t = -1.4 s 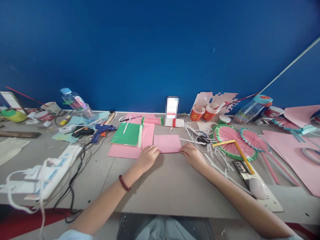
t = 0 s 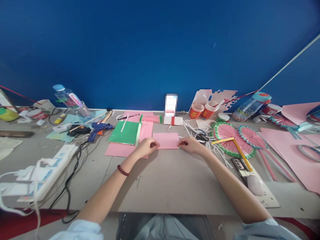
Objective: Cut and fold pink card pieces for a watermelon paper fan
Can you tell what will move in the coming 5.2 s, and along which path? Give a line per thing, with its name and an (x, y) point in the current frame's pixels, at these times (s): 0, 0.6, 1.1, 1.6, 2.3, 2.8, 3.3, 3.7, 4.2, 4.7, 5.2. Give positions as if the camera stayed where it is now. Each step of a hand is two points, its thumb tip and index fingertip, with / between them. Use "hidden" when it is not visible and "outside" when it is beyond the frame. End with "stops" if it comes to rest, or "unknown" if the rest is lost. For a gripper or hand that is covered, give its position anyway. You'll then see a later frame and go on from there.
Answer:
left hand: (157, 146)/(158, 148) (157, 146)/(159, 148) (158, 147)/(159, 148) (158, 147)/(158, 148) (158, 147)/(159, 148) (156, 147)/(161, 148) (153, 150)/(162, 150) (157, 154)/(162, 152) (167, 162)/(165, 152) (170, 165)/(167, 150) (169, 165)/(169, 150)
right hand: (181, 147)/(178, 147) (181, 147)/(179, 147) (181, 147)/(179, 147) (181, 147)/(179, 147) (181, 147)/(179, 147) (182, 147)/(179, 148) (182, 147)/(178, 148) (182, 147)/(179, 148) (182, 146)/(178, 147) (179, 156)/(175, 151) (175, 161)/(172, 150)

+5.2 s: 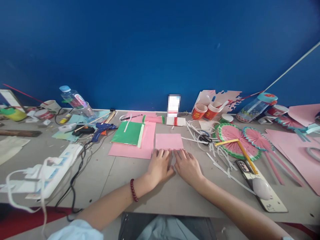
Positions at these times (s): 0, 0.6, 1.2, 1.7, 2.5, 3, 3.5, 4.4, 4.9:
left hand: (172, 166)/(172, 151) (171, 165)/(172, 150) (171, 163)/(170, 150) (163, 159)/(165, 152) (159, 150)/(161, 152) (164, 153)/(167, 149) (168, 157)/(172, 152) (158, 150)/(165, 147) (157, 150)/(163, 151)
right hand: (178, 161)/(175, 150) (178, 161)/(176, 152) (178, 161)/(176, 153) (178, 161)/(176, 151) (180, 151)/(178, 150) (182, 150)/(180, 151) (177, 157)/(171, 154) (190, 148)/(185, 146) (182, 150)/(180, 151)

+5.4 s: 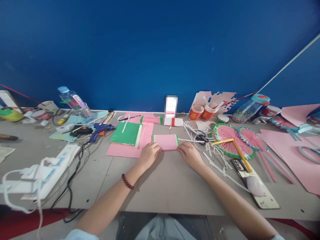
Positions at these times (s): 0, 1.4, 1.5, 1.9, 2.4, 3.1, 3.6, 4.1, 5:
left hand: (160, 149)/(162, 151) (159, 148)/(160, 148) (159, 148)/(160, 148) (160, 148)/(160, 148) (159, 147)/(160, 147) (158, 148)/(159, 147) (157, 147)/(159, 148) (155, 147)/(157, 146) (157, 149)/(156, 151)

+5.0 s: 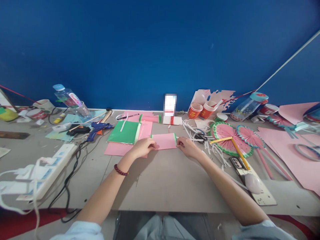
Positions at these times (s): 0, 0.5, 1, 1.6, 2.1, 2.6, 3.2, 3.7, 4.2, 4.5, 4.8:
left hand: (156, 147)/(155, 150) (154, 145)/(157, 147) (154, 144)/(157, 146) (156, 143)/(157, 145) (156, 143)/(157, 144) (154, 143)/(156, 145) (154, 145)/(161, 145) (160, 152)/(161, 151) (165, 157)/(164, 150) (166, 158)/(166, 147) (165, 158)/(166, 147)
right hand: (178, 146)/(178, 146) (179, 145)/(177, 145) (177, 145)/(175, 146) (178, 144)/(176, 145) (178, 144)/(176, 145) (178, 144)/(176, 144) (177, 145)/(173, 146) (175, 151)/(172, 147) (173, 154)/(170, 146) stops

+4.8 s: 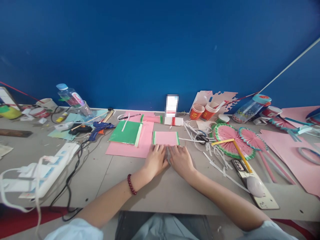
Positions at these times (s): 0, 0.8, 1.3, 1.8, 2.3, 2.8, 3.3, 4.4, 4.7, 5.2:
left hand: (166, 158)/(167, 148) (166, 159)/(167, 149) (157, 146)/(161, 146) (158, 139)/(160, 139) (154, 135)/(154, 135) (151, 133)/(152, 131) (164, 143)/(165, 138) (158, 141)/(163, 139) (156, 140)/(161, 139) (157, 144)/(161, 145)
right hand: (172, 156)/(169, 146) (173, 156)/(169, 147) (174, 148)/(173, 147) (176, 143)/(173, 143) (179, 139)/(176, 139) (181, 139)/(180, 137) (171, 151)/(167, 149) (179, 140)/(176, 139) (181, 141)/(177, 139) (177, 143)/(174, 144)

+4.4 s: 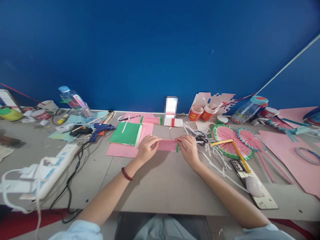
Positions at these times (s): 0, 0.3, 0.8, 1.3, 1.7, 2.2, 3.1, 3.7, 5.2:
pink card with green edge strips: (167, 145) (168, 139) stops
left hand: (158, 141)/(163, 140) (156, 141)/(161, 140) (157, 145)/(161, 146) (163, 148)/(165, 150) (164, 147)/(165, 149) (166, 148)/(165, 151) (161, 146)/(163, 147) (159, 144)/(162, 146) (157, 143)/(160, 145)
right hand: (179, 141)/(175, 140) (181, 142)/(177, 140) (177, 144)/(174, 145) (176, 147)/(173, 147) (175, 147)/(173, 148) (168, 149)/(169, 150) (175, 147)/(175, 147) (178, 143)/(177, 145) (178, 142)/(177, 144)

